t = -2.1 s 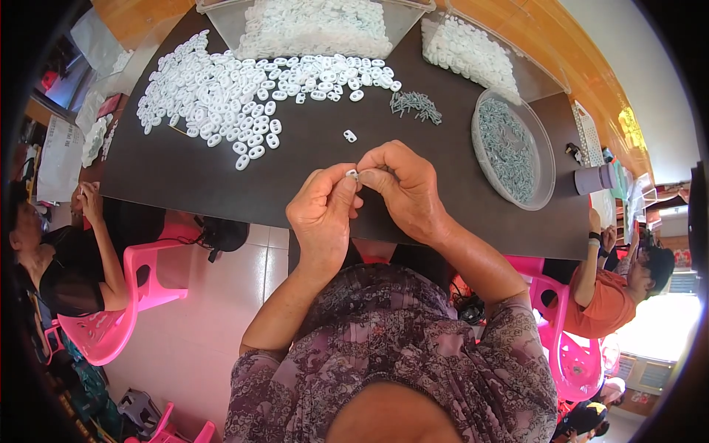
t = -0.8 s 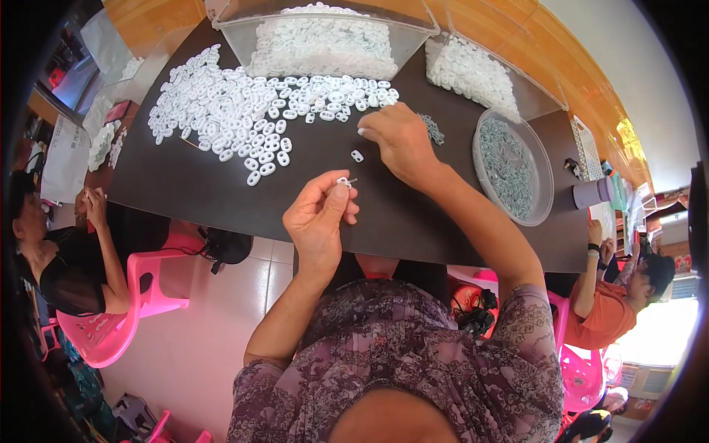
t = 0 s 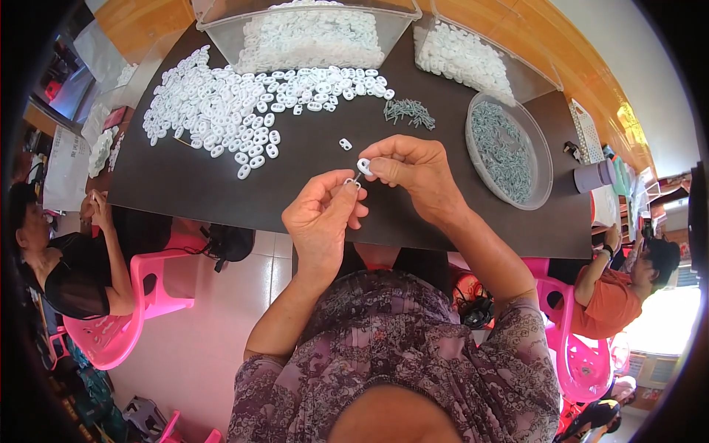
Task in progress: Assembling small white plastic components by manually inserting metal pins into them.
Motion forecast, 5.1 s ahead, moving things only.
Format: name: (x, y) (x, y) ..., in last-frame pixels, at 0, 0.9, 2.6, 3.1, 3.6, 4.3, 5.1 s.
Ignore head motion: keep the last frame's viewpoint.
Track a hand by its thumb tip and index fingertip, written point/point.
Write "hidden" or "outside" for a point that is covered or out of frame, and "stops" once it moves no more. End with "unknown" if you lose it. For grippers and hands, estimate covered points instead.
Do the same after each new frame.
small white plastic insert: (351, 183) (351, 184) (357, 182) (356, 184) (357, 191) (355, 195) (353, 201)
white oval two-hole shell: (364, 167) (359, 171) (355, 173) (356, 176) (354, 185) (351, 185) (350, 192)
left hand: (351, 184)/(352, 173) (351, 185)/(352, 172) (346, 178)/(348, 161) (346, 186)/(348, 165) (344, 195)/(345, 178) (342, 193)/(341, 171) (340, 201)/(343, 183)
right hand: (373, 166)/(365, 157) (369, 169)/(360, 163) (367, 188)/(363, 163) (362, 191)/(364, 165) (358, 197)/(362, 173) (355, 203)/(359, 176) (354, 204)/(358, 180)

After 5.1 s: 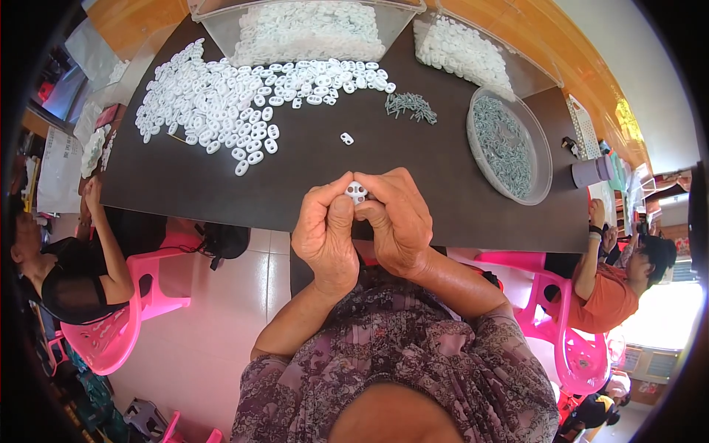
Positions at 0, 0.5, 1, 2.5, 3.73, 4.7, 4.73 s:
left hand: (344, 198)/(348, 180) (342, 198)/(344, 178) (346, 194)/(342, 173) (335, 191)/(337, 172) (330, 198)/(333, 181) (333, 204)/(341, 189) (333, 203)/(340, 188)
right hand: (358, 201)/(363, 177) (362, 199)/(362, 177) (366, 186)/(358, 172) (357, 200)/(353, 172) (348, 203)/(353, 180) stops

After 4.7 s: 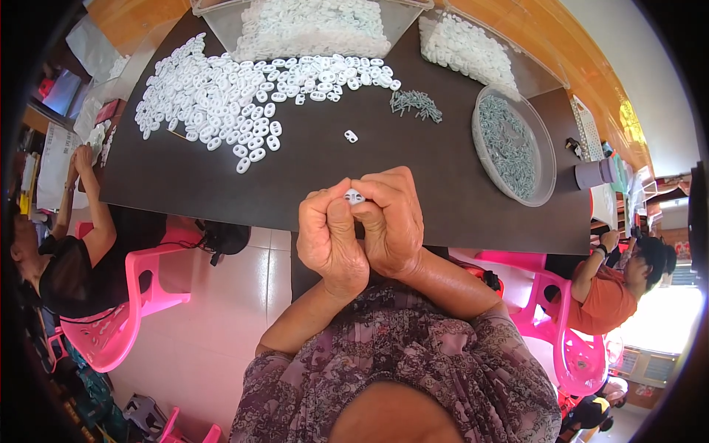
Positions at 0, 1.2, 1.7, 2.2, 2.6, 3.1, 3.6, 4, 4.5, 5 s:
white oval two-hole shell: (353, 195) (503, 28) hidden hidden hidden hidden hidden hidden hidden hidden
small white plastic insert: (351, 136) hidden hidden hidden (361, 167) (369, 172) (411, 203) (419, 220) (406, 213) (390, 206)
small metal pin: hidden hidden hidden hidden hidden (386, 169) (408, 199) (413, 213) (402, 206) (389, 199)
left hand: (337, 202)/(345, 187) (344, 142)/(347, 139) (351, 153)/(345, 151) (358, 158)/(357, 160) (355, 162)/(358, 163) (367, 172)/(365, 161) (401, 197)/(403, 194) (410, 215)/(409, 210) (398, 208)/(399, 206) (382, 200)/(387, 198)
right hand: (352, 202)/(361, 184) (507, 21)/(507, 17) (417, 113)/(413, 110) (410, 114)/(404, 112) (410, 126)/(408, 122) (396, 171)/(394, 161) (416, 200)/(414, 189) (419, 213)/(418, 201) (408, 205)/(406, 195) (399, 199)/(398, 196)

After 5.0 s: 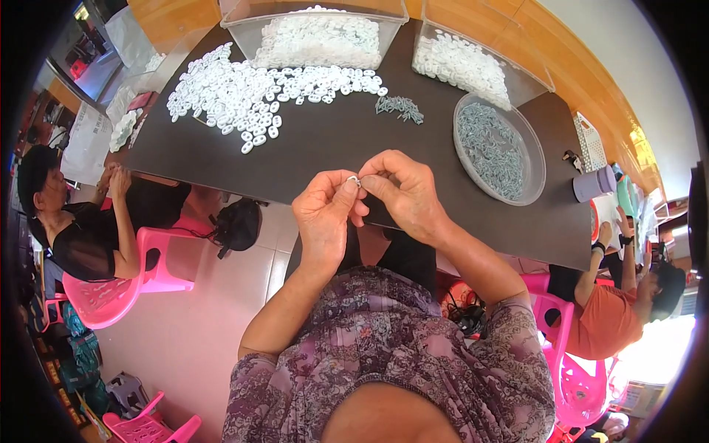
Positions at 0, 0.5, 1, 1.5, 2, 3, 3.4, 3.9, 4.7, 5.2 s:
small white plastic insert: (353, 181) (349, 160) (346, 161) (345, 163) (340, 153) (343, 157) stops
small metal pin: (359, 181) (358, 158) (354, 160) (351, 162) (347, 153) (349, 154) (351, 155) (347, 158) (348, 158) hidden
white oval two-hole shell: (382, 91) (382, 91) (372, 91) (362, 92) (358, 145) (354, 148) (358, 148) (352, 150) stops
left hand: (352, 179)/(358, 179) (348, 158)/(353, 158) (344, 160)/(349, 159) (341, 162)/(347, 160) (337, 155)/(342, 141) (339, 156)/(345, 150) (344, 159)/(348, 151) (342, 162)/(344, 154) (345, 163)/(347, 154) (347, 163)/(347, 147)
right hand: (368, 181)/(368, 179) (394, 114)/(391, 106) (381, 93)/(384, 94) (363, 106)/(364, 101) (365, 138)/(359, 137) (359, 145)/(354, 141) (364, 146)/(360, 141) (358, 149)/(353, 141) (360, 151)/(356, 146) (360, 156)/(356, 152)

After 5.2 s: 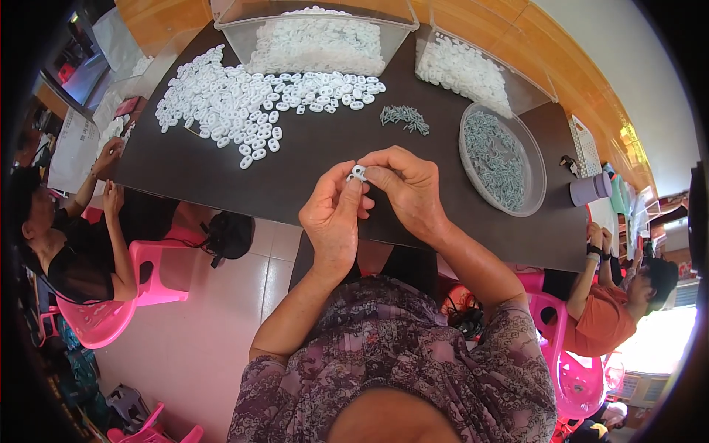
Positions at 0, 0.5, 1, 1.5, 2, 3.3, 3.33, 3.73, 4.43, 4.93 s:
small white plastic insert: (354, 178) (357, 181) (356, 182) (357, 183) (355, 183) (364, 189) (364, 189) (364, 191) (361, 194) (362, 203)
white oval two-hole shell: (359, 172) (359, 174) (359, 174) (358, 177) (357, 177) (364, 181) (364, 181) (363, 185) (361, 186) (361, 195)
left hand: (356, 180)/(354, 162) (357, 183)/(355, 162) (355, 185)/(355, 164) (355, 185)/(354, 164) (354, 184)/(353, 162) (355, 188)/(356, 168) (355, 188)/(356, 168) (351, 191)/(356, 174) (348, 191)/(355, 173) (348, 204)/(353, 185)
right hand: (369, 172)/(365, 167) (370, 175)/(365, 170) (369, 173)/(365, 169) (370, 178)/(364, 171) (366, 185)/(363, 173) (369, 196)/(369, 172) (368, 196)/(368, 173) (364, 199)/(369, 174) (363, 199)/(368, 176) (359, 207)/(370, 186)

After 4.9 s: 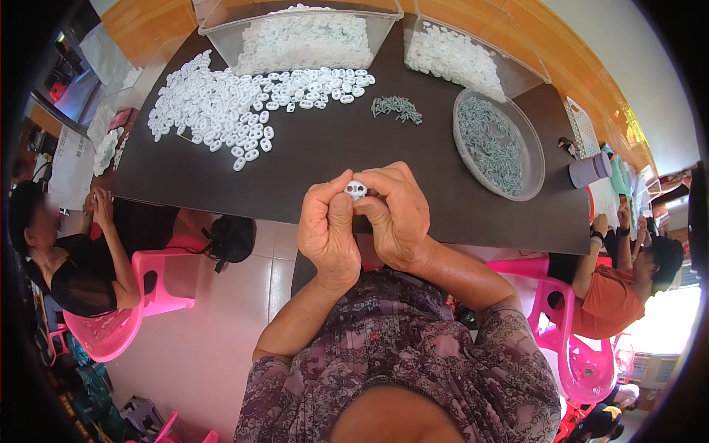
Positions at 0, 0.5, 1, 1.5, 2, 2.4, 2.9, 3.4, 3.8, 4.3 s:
small white plastic insert: (357, 196) (352, 200) (352, 204) (350, 203) (353, 199) (376, 154) hidden hidden hidden hidden
white oval two-hole shell: (356, 188) (351, 192) (350, 198) (348, 197) (353, 196) (376, 151) hidden hidden hidden hidden
left hand: (343, 198)/(347, 179) (337, 201)/(343, 182) (336, 203)/(342, 189) (332, 202)/(342, 186) (340, 197)/(345, 187) (336, 168)/(338, 153) (293, 122)/(296, 122) (292, 120)/(300, 117) (306, 131)/(313, 127) (317, 137)/(315, 130)
right hand: (354, 201)/(364, 178) (347, 204)/(358, 181) (348, 205)/(355, 188) (346, 203)/(354, 184) (351, 200)/(356, 187) (384, 156)/(387, 152) (468, 27)/(468, 22) (443, 32)/(438, 26) (389, 120)/(378, 118) (388, 122)/(384, 121)

